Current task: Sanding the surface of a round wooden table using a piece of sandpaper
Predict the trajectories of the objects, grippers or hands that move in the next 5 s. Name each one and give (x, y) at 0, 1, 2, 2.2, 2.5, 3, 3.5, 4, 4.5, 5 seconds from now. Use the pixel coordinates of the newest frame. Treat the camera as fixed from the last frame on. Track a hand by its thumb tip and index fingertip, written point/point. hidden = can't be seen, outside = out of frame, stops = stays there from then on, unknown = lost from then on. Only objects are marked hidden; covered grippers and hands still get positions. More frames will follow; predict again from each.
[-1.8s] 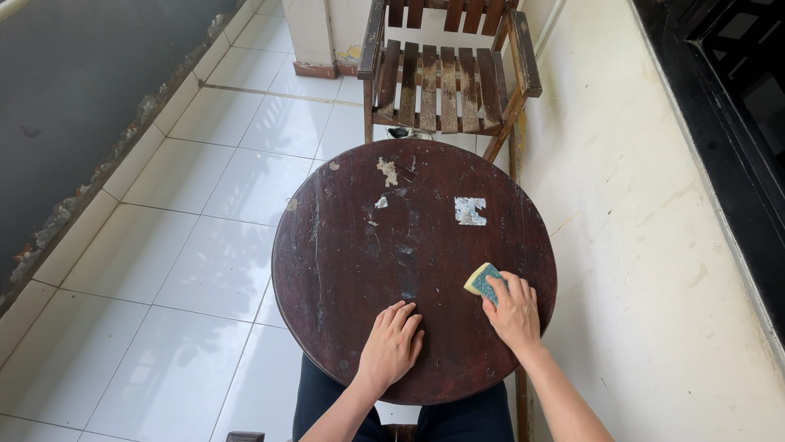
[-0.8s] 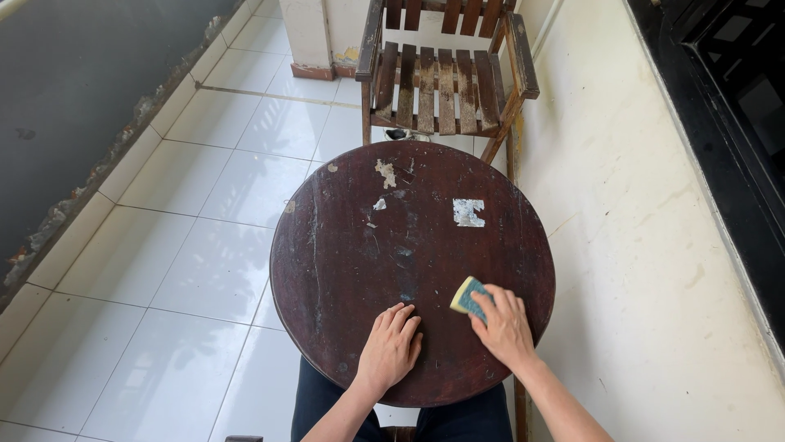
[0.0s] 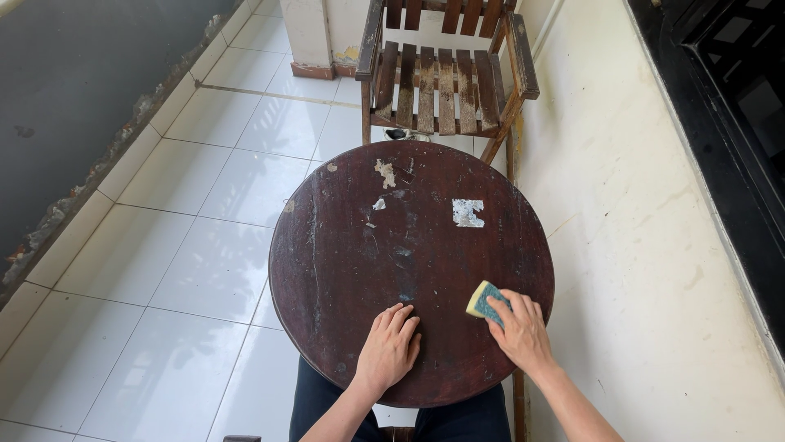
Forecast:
blue and yellow sanding sponge: (487, 302) (481, 306) (448, 283) (445, 286) (449, 314) (472, 278) (481, 284) (454, 336) (448, 312) (489, 267)
right hand: (490, 319)/(490, 300) (484, 323)/(484, 303) (452, 298)/(449, 280) (449, 304)/(447, 285) (455, 328)/(450, 309) (473, 298)/(474, 276) (483, 302)/(484, 280) (459, 353)/(456, 329) (452, 331)/(453, 307) (489, 283)/(494, 264)

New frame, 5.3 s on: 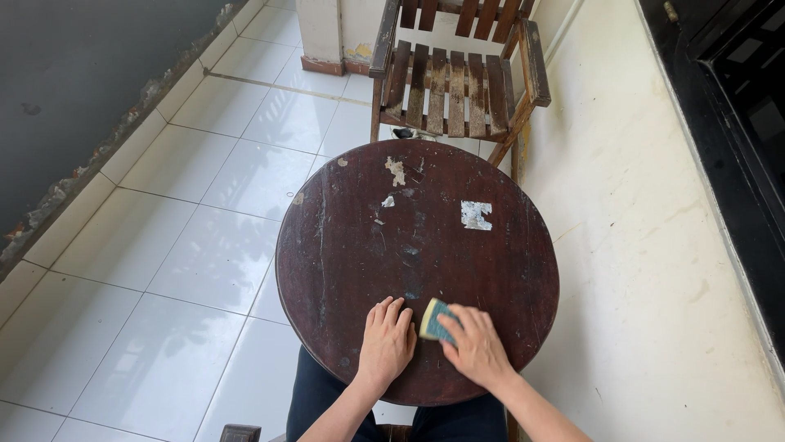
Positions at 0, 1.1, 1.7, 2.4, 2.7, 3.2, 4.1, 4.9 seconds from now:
blue and yellow sanding sponge: (439, 322) (480, 285) (463, 295) (463, 286) (454, 281) (451, 299) (410, 295) (399, 299)
left hand: (413, 324)/(409, 313) (412, 324)/(409, 313) (412, 324)/(410, 313) (412, 324)/(410, 314) (412, 325)/(410, 314) (415, 322)/(411, 310) (405, 309)/(398, 280) (385, 310)/(397, 293)
right hand: (440, 341)/(441, 316) (479, 303)/(482, 282) (466, 313)/(467, 290) (465, 303)/(466, 281) (455, 300)/(457, 279) (455, 318)/(451, 295) (446, 348)/(449, 317) (445, 347)/(447, 323)

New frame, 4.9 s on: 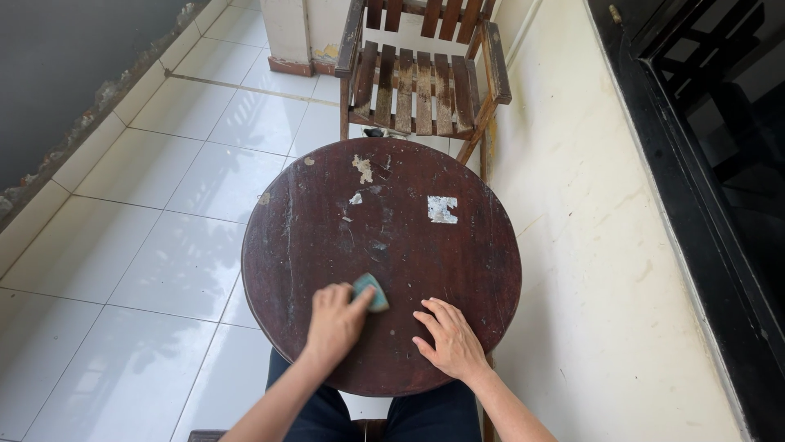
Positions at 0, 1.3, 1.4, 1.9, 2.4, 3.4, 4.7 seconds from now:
blue and yellow sanding sponge: (369, 293) (377, 310) (399, 335) (307, 282) (353, 320) (301, 298) (373, 343)
left hand: (356, 305)/(367, 288) (373, 332)/(375, 305) (391, 351)/(398, 325) (313, 299)/(308, 276) (347, 339)/(349, 314) (308, 318)/(304, 293) (367, 362)/(369, 333)

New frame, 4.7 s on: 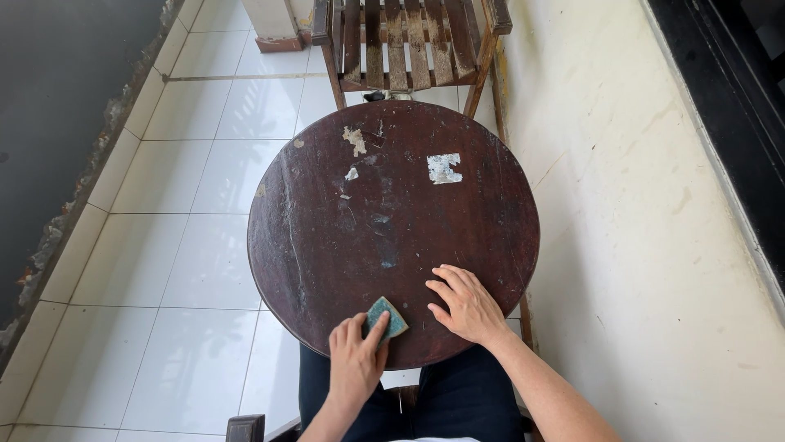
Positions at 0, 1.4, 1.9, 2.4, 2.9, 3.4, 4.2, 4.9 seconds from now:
blue and yellow sanding sponge: (385, 319) (369, 313) (364, 312) (310, 277) (356, 296) (360, 303) (369, 305) (333, 275)
left hand: (383, 338)/(380, 310) (367, 333)/(364, 305) (364, 330)/(361, 303) (318, 291)/(307, 269) (355, 312)/(351, 287) (358, 321)/(354, 296) (369, 323)/(365, 297) (339, 293)/(331, 270)

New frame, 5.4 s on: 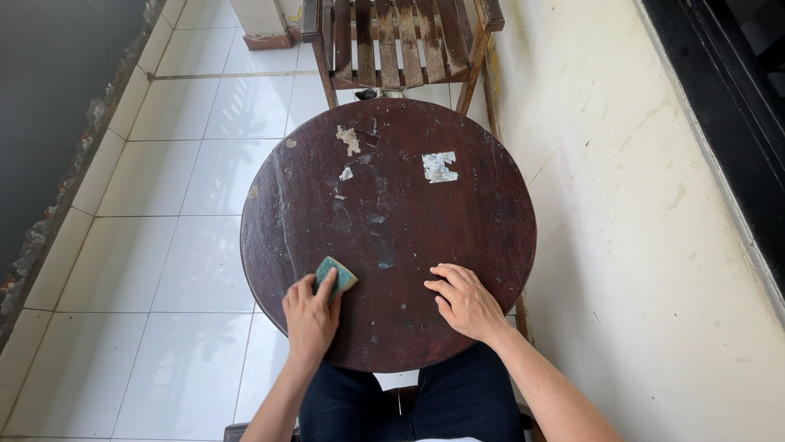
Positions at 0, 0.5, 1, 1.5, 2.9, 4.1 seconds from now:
blue and yellow sanding sponge: (335, 277) (359, 301) (331, 273) (358, 297) stops
left hand: (340, 294)/(332, 270) (360, 317)/(355, 292) (337, 291)/(330, 269) (359, 314)/(355, 289) stops

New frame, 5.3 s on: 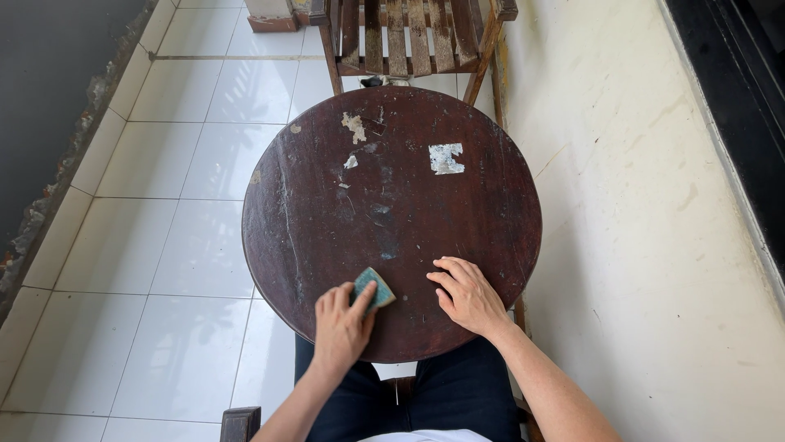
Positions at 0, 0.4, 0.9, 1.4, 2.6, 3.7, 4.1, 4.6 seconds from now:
blue and yellow sanding sponge: (373, 290) (334, 273) (347, 284) (393, 322) (304, 277) (390, 326) (293, 269) (379, 311)
left hand: (372, 307)/(368, 281) (340, 291)/(332, 268) (349, 303)/(345, 278) (389, 338)/(388, 312) (313, 293)/(302, 271) (389, 345)/(387, 318) (302, 285)/(293, 265) (376, 331)/(377, 306)

